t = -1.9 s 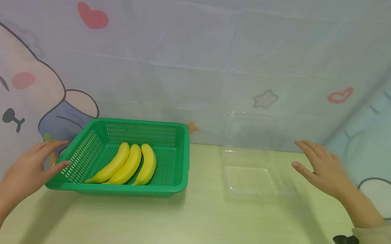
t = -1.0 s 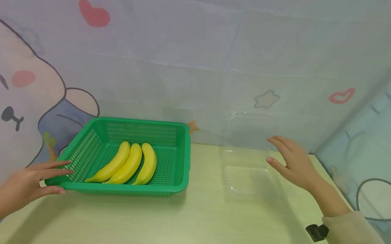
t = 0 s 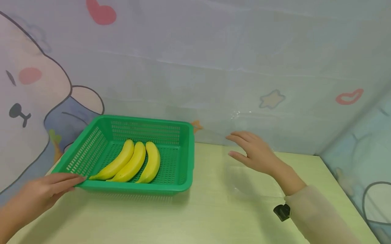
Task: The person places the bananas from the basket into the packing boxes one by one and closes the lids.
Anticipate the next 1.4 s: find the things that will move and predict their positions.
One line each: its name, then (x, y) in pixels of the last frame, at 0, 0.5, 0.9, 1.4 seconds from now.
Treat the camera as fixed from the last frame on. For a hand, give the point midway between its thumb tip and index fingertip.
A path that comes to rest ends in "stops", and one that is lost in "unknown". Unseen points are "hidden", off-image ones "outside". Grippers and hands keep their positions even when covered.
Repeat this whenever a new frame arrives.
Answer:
right hand: (224, 145) (206, 136) (184, 132) (164, 128)

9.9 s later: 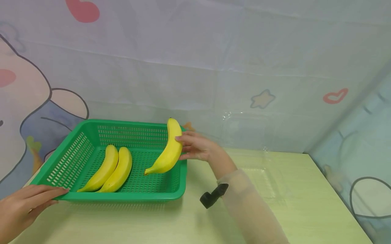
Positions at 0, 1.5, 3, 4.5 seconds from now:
yellow banana: (172, 150) (193, 152) (227, 156) (254, 167)
right hand: (176, 137) (195, 139) (227, 145) (253, 157)

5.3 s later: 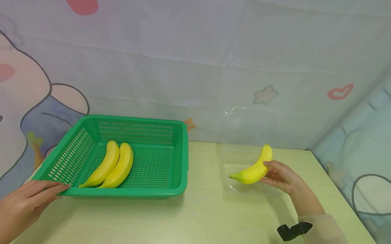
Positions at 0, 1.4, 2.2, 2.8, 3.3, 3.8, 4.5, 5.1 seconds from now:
right hand: (258, 159) (245, 159) (245, 161) (249, 156) (247, 150) (240, 141) (223, 136) (207, 132)

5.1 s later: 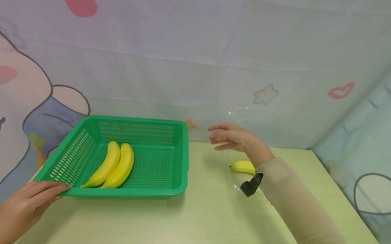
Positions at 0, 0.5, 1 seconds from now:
right hand: (208, 132) (193, 128) (176, 128)

